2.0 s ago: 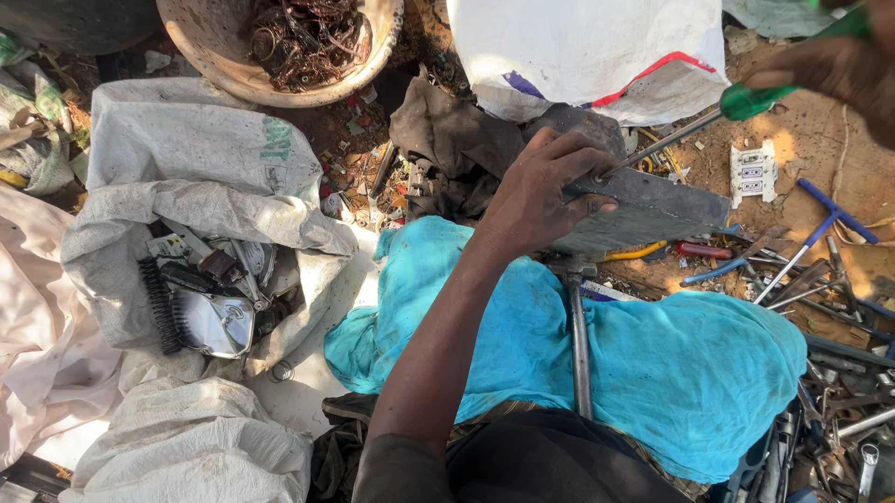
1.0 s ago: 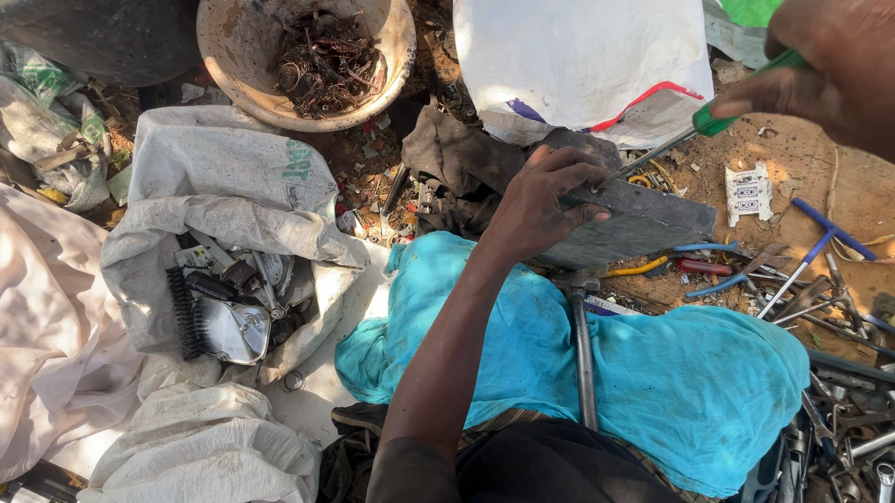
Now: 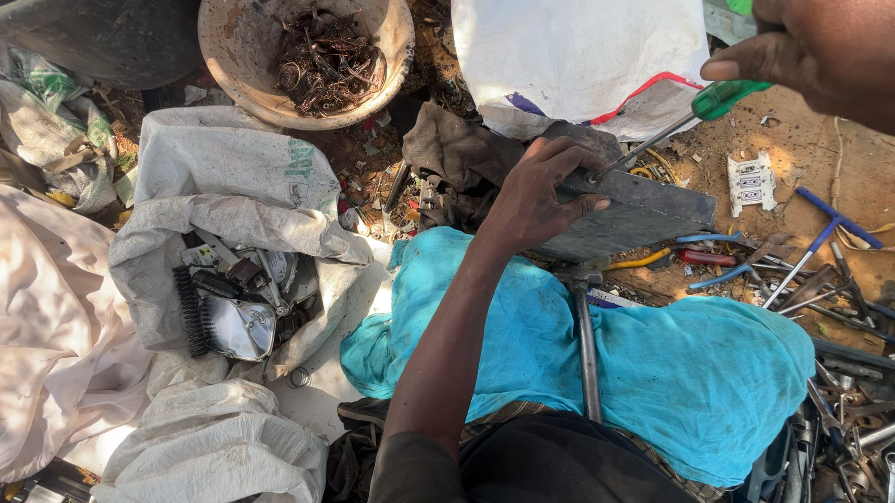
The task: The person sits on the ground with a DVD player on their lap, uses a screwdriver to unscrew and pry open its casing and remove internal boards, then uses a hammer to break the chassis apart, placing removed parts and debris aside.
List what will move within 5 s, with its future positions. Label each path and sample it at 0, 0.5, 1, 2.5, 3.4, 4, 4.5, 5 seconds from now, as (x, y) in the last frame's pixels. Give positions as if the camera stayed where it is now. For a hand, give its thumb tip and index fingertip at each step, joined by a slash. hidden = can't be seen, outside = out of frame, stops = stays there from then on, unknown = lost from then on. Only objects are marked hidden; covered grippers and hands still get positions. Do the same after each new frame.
DVD player chassis: (625, 214) (623, 215) (619, 218) (581, 237) (543, 137) (533, 129) (534, 129) (538, 142)
grey metal DVD player cover: (633, 218) (632, 218) (626, 221) (587, 237) hidden hidden hidden hidden
green-handled screwdriver with steel shaft: (703, 108) (675, 123) (758, 118) (710, 242) (681, 244) (726, 235) (746, 238) (746, 238)
left hand: (606, 210)/(598, 168) (593, 193)/(596, 170) (597, 175)/(577, 173) (558, 270)/(552, 207) (534, 251)/(537, 237) (550, 228)/(541, 185) (550, 230)/(541, 185) (562, 227)/(561, 190)
right hand: (700, 84)/(727, 73) (727, 124)/(713, 120) (809, 131)/(782, 140) (723, 247)/(712, 248) (652, 251)/(666, 243) (672, 247)/(708, 241) (732, 311)/(752, 326) (868, 253)/(843, 260)

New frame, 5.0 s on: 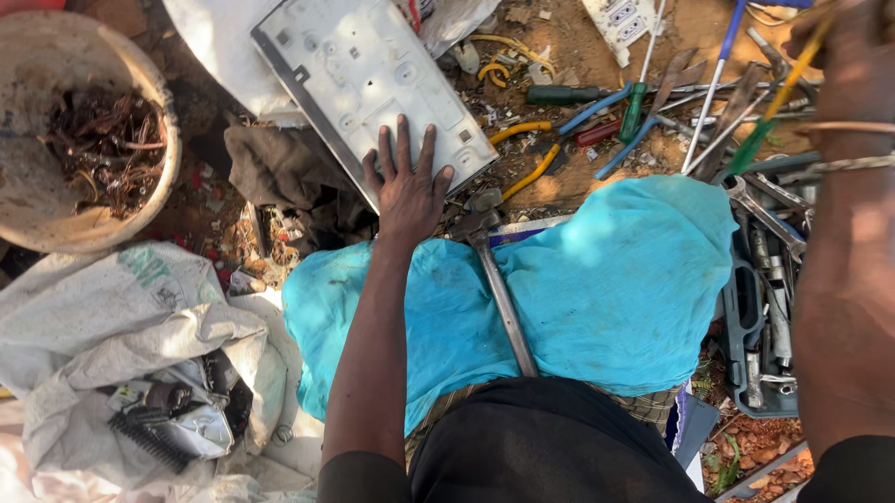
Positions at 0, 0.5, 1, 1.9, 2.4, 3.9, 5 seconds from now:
DVD player chassis: (375, 95) (403, 104) (416, 115) (424, 127) (408, 122) (284, 145) (296, 143)
green-handled screwdriver with yellow shaft: (773, 112) (626, 169) (590, 144) (535, 179) (534, 196) hidden (508, 194)
left hand: (452, 168)/(431, 128) (452, 141)/(430, 99) (462, 143)/(440, 100) (463, 146)/(441, 101) (547, 157)/(526, 111) (330, 247)/(259, 210) (361, 235)/(308, 194)
right hand: (791, 30)/(770, 49) (659, 171)/(641, 156) (625, 156)/(643, 137) (596, 208)/(559, 176) (571, 242)/(548, 197) (485, 125)/(499, 118) outside

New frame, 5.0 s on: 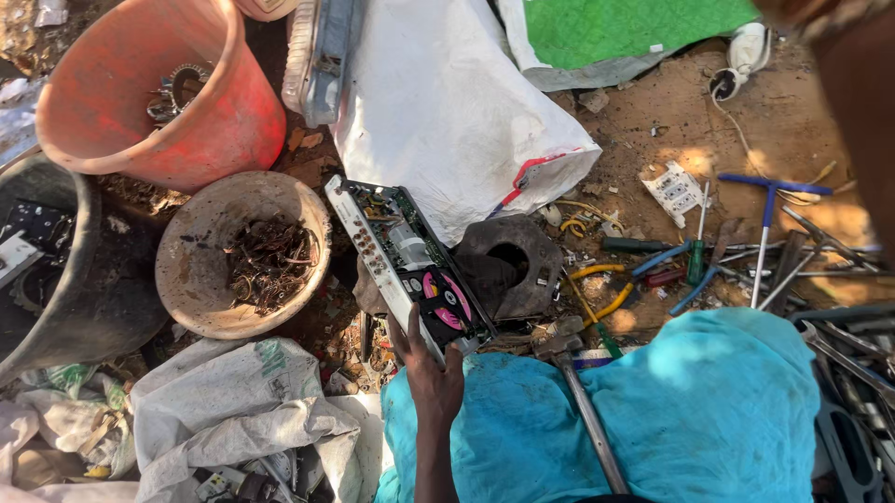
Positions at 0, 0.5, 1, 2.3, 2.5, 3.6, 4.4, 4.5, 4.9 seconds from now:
DVD player chassis: (413, 265) (405, 272) (486, 251) (492, 259) stops
pink disc: (446, 298) (442, 304) (515, 288) (522, 289) (522, 283) (525, 281) stops
left hand: (452, 347)/(415, 307) (430, 348)/(385, 315) (482, 339)/(447, 290) (532, 344)/(496, 291) (534, 345)/(496, 289) (538, 347)/(494, 287) (538, 348)/(494, 289) stops
right hand: (683, 20)/outside (585, 367)/(573, 365) (579, 321)/(565, 303) (585, 320)/(584, 292) (590, 300)/(588, 278) (595, 293)/(594, 275) stops

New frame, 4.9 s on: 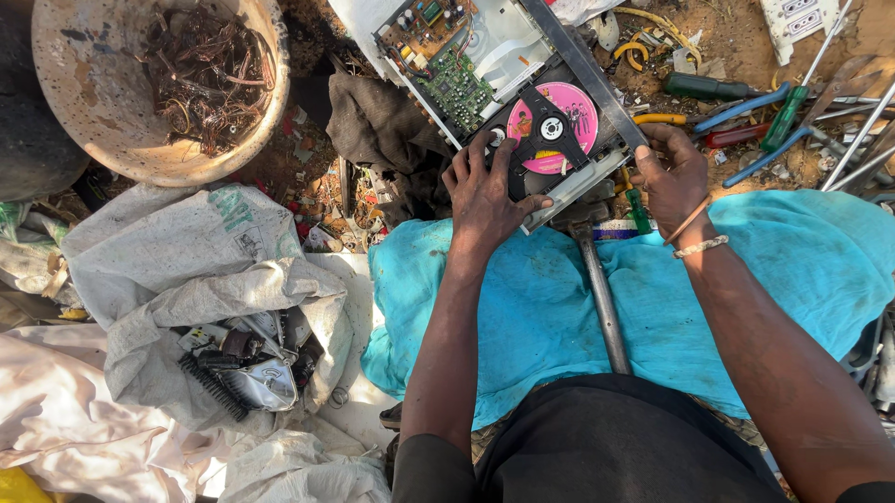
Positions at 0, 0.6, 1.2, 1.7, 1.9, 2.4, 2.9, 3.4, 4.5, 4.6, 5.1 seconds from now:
DVD player chassis: (509, 98) (511, 99) (516, 103) (517, 99) (518, 98) (510, 96) (504, 94) (537, 101) (510, 111) (509, 112) (508, 137)
green-handled screwdriver with yellow shaft: (629, 186) (629, 186) (629, 186) (629, 186) (629, 186) (629, 186) (629, 186) (629, 186) (699, 141) (727, 147) (725, 155)
pink disc: (552, 129) (554, 128) (557, 125) (560, 123) (558, 124) (550, 127) (544, 125) (514, 169) (446, 148) (445, 149) (448, 163)
left hand: (554, 210)/(510, 144) (559, 209)/(511, 137) (561, 211)/(513, 133) (561, 208)/(515, 122) (559, 209)/(518, 123) (553, 208)/(510, 123) (543, 194)/(463, 147) (526, 163)/(478, 114) (505, 200)/(533, 152) (498, 203)/(533, 157) (519, 223)/(529, 182)
right hand: (636, 146)/(638, 124) (639, 146)/(641, 124) (643, 142)/(645, 122) (642, 143)/(644, 122) (640, 147)/(643, 128) (628, 148)/(632, 129) (623, 144)/(620, 131) (537, 262)/(535, 257) (659, 184)/(663, 181) (682, 185)/(690, 181) (711, 186)/(744, 163)

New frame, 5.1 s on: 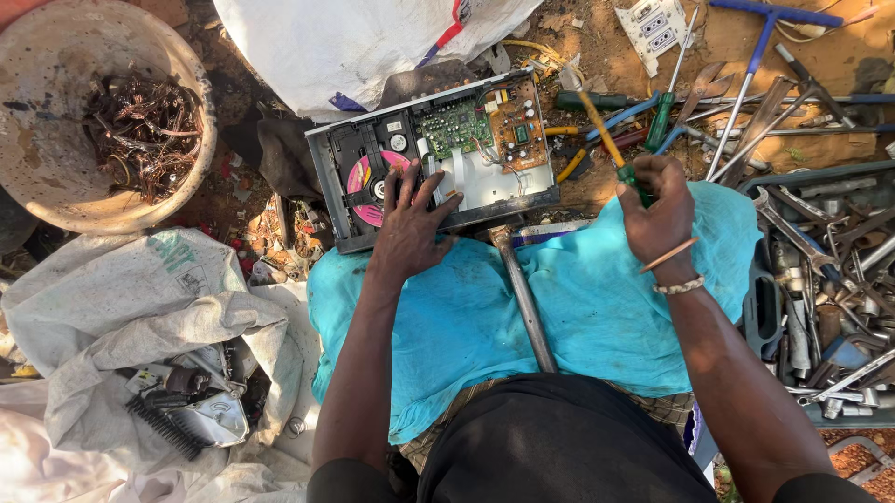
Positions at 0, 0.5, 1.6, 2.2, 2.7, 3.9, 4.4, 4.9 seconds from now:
green-handled screwdriver with steel shaft: (667, 96) (670, 94) (621, 150) (612, 147) (597, 151) (588, 140) (611, 146) (633, 130)
green-handled screwdriver with yellow shaft: (617, 156) (631, 96) (617, 85) stops
pink disc: (380, 189) (382, 194) (396, 188) stops
left hand: (455, 238)/(459, 200) (490, 162)/(463, 124) (509, 158)/(500, 136) (513, 158)/(503, 136) (514, 156)/(503, 133) (514, 154)/(502, 129) (512, 155)/(500, 132) (555, 171)/(558, 148)
right hand: (618, 186)/(641, 162) (638, 124)/(671, 81) (667, 142)/(682, 145) (660, 138)/(671, 135) (624, 172)/(653, 142) (596, 151)/(607, 119) (581, 151)/(592, 135) (603, 142)/(615, 116)

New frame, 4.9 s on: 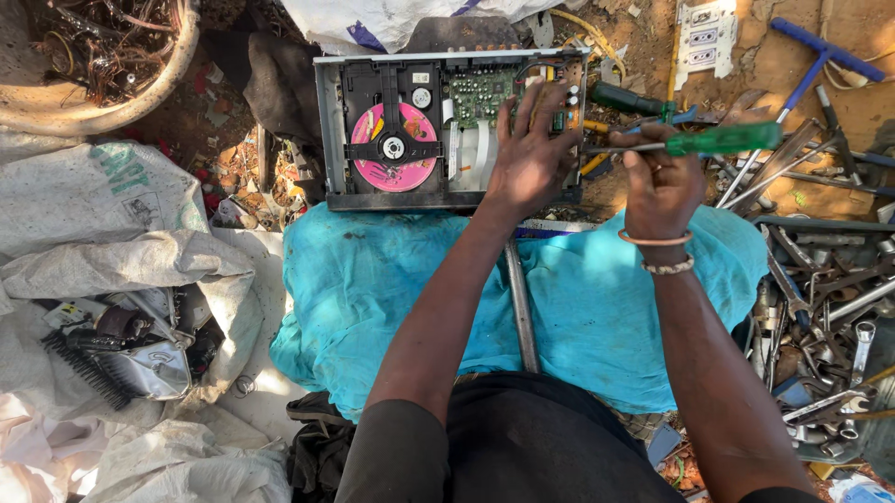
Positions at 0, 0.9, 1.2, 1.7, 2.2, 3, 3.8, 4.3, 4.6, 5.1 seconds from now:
green-handled screwdriver with steel shaft: (671, 145) (693, 165) (698, 164) (686, 71) (633, 73) (626, 100) (610, 79) (607, 73) stops
left hand: (566, 167)/(576, 143) (569, 156)/(567, 149) (519, 118)/(522, 108) (526, 124)/(524, 108) (538, 137)/(536, 123) (528, 144)/(537, 123) (503, 116)/(515, 100) (444, 78)/(440, 64) (443, 72)/(441, 56) (445, 66)/(443, 52)
right hand: (627, 149)/(647, 125) (638, 174)/(666, 160) (672, 161)/(715, 136) (683, 79)/(758, 46) (628, 76)/(721, 35) (621, 103)/(694, 78) (633, 58)/(671, 53) (670, 26)/(631, 59) (612, 60)/(664, 41) (639, 104)/(626, 64)

